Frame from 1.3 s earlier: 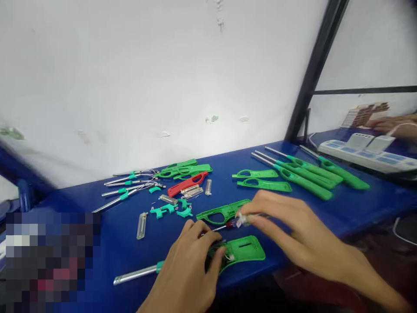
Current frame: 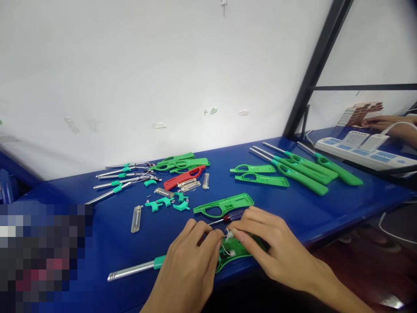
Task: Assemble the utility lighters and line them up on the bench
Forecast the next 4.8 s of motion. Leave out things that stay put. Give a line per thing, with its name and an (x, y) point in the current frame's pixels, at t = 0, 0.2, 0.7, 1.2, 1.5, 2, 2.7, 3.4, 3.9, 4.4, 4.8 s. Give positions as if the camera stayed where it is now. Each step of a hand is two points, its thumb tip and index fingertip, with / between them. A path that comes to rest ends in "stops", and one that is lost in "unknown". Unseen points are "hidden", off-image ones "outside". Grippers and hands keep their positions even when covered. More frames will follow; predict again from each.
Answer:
left hand: (215, 238)/(226, 243) (215, 238)/(225, 246) (216, 239)/(228, 243) (216, 236)/(226, 241) (217, 239)/(228, 246) (220, 249)/(224, 237) (221, 262)/(225, 248) (221, 258)/(226, 246) (221, 260)/(226, 247) (222, 255)/(217, 229) (222, 257)/(219, 233)
right hand: (237, 232)/(228, 238) (236, 234)/(225, 238) (234, 239)/(221, 238) (236, 236)/(230, 231) (234, 238)/(227, 234) (235, 233)/(231, 237) (237, 245)/(244, 250) (235, 245)/(233, 246) (235, 246)/(233, 247) (236, 241)/(236, 244) (237, 241)/(235, 244)

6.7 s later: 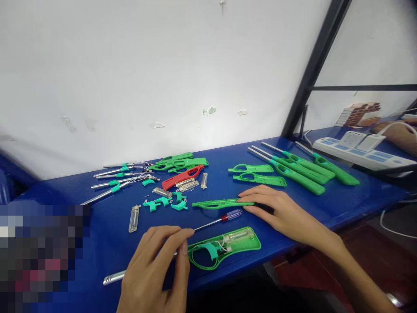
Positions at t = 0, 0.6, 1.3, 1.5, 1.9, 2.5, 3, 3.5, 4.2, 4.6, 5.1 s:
green lighter cover half: (251, 169) (251, 169) (251, 169) (251, 169) (251, 169) (252, 169) (256, 157) (220, 239) (220, 247) stops
left hand: (178, 243)/(194, 234) (162, 233)/(177, 231) (164, 235)/(178, 233) (165, 237)/(178, 234) (166, 238)/(180, 234) (165, 240)/(180, 236) (164, 239)/(181, 231) (181, 253)/(192, 241) (176, 257)/(191, 244) (175, 258)/(191, 245) (175, 254)/(191, 249)
right hand: (246, 208)/(236, 202) (267, 183)/(259, 178) (271, 187)/(266, 173) (271, 186)/(266, 170) (270, 188)/(265, 174) (261, 173)/(252, 158) (273, 163)/(261, 160) (249, 233)/(227, 216) (235, 255)/(222, 232) (235, 254)/(221, 232) (238, 251)/(222, 232)

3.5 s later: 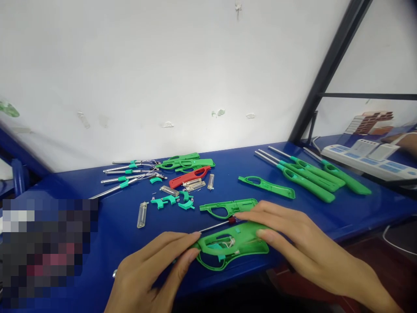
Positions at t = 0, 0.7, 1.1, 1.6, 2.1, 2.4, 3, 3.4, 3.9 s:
green lighter cover half: (233, 239) (230, 248) (231, 249) (230, 249) (229, 248) (232, 246) (237, 255) (240, 255) (226, 248)
left hand: (191, 251)/(202, 239) (184, 255)/(198, 243) (183, 256)/(198, 244) (184, 252)/(198, 248) (162, 264)/(168, 244) (175, 255)/(193, 244) (173, 261)/(199, 245) (180, 264)/(202, 244) (180, 261)/(202, 241)
right hand: (259, 236)/(237, 218) (242, 257)/(229, 233) (243, 256)/(229, 233) (246, 253)/(229, 233) (244, 254)/(230, 232) (244, 256)/(235, 235) (255, 266)/(234, 238) (251, 263)/(233, 238) (254, 255)/(231, 242)

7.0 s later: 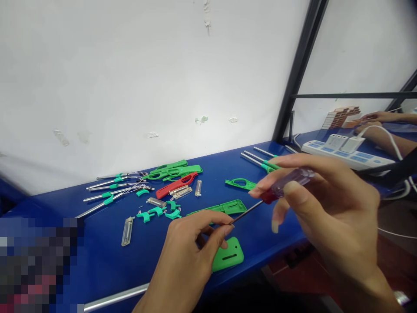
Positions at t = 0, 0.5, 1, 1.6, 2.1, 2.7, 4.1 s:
green utility lighter body with metal nozzle: (182, 270) (182, 270) (182, 270) (186, 269) (185, 262) (175, 265) (171, 272)
green lighter cover half: (218, 257) (218, 257) (218, 257) (230, 255) (222, 250) (219, 243) (217, 247)
screwdriver with red and purple handle: (267, 197) (258, 198) (240, 218) (237, 218) (237, 220) (232, 219) (226, 222)
left hand: (229, 223)/(237, 228) (235, 230)/(242, 209) (233, 244)/(243, 240) (234, 247)/(238, 245) (226, 266)/(232, 248) (228, 256)/(229, 238) (231, 262)/(227, 239)
right hand: (276, 182)/(275, 162) (268, 183)/(259, 162) (240, 210)/(227, 207) (235, 215)/(220, 210) (234, 208)/(218, 201) (238, 204)/(219, 202) (234, 212)/(214, 201)

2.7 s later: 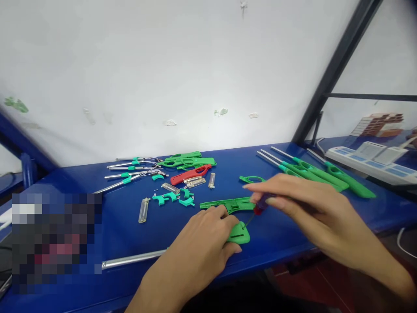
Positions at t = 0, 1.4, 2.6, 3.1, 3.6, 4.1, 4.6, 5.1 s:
right hand: (263, 198)/(243, 192) (257, 205)/(237, 191) (260, 204)/(236, 197) (252, 206)/(246, 202) (255, 207)/(236, 190) (264, 212)/(237, 184) (259, 210)/(238, 205) (253, 203)/(240, 194)

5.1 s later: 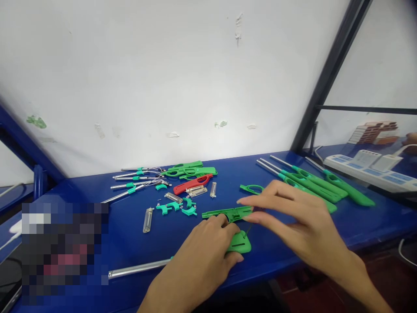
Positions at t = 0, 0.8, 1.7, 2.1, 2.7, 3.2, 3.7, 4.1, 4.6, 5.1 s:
green utility lighter body with metal nozzle: (198, 255) (198, 254) (198, 253) (197, 253) (197, 254) (197, 254) (199, 250) (195, 247) (196, 229) (203, 190)
green lighter cover half: (236, 243) (235, 243) (235, 242) (236, 242) (236, 242) (236, 242) (242, 248) (233, 242) (238, 237) (214, 206)
screwdriver with red and purple handle: (251, 221) (250, 217) (252, 220) (252, 220) (253, 220) (253, 219) (296, 197) (258, 200) hidden hidden
left hand: (240, 261)/(243, 234) (239, 258)/(242, 236) (239, 259)/(243, 238) (239, 257)/(243, 239) (238, 258)/(243, 238) (238, 258)/(243, 239) (235, 259)/(247, 251) (237, 250)/(255, 231) (240, 240)/(256, 229) (235, 230)/(252, 237)
right hand: (253, 211)/(240, 203) (258, 209)/(235, 194) (257, 211)/(237, 206) (256, 209)/(239, 208) (257, 215)/(234, 201) (258, 210)/(232, 202) (316, 173)/(306, 173) (262, 191)/(266, 192) (236, 227)/(234, 232) (271, 206)/(245, 247)

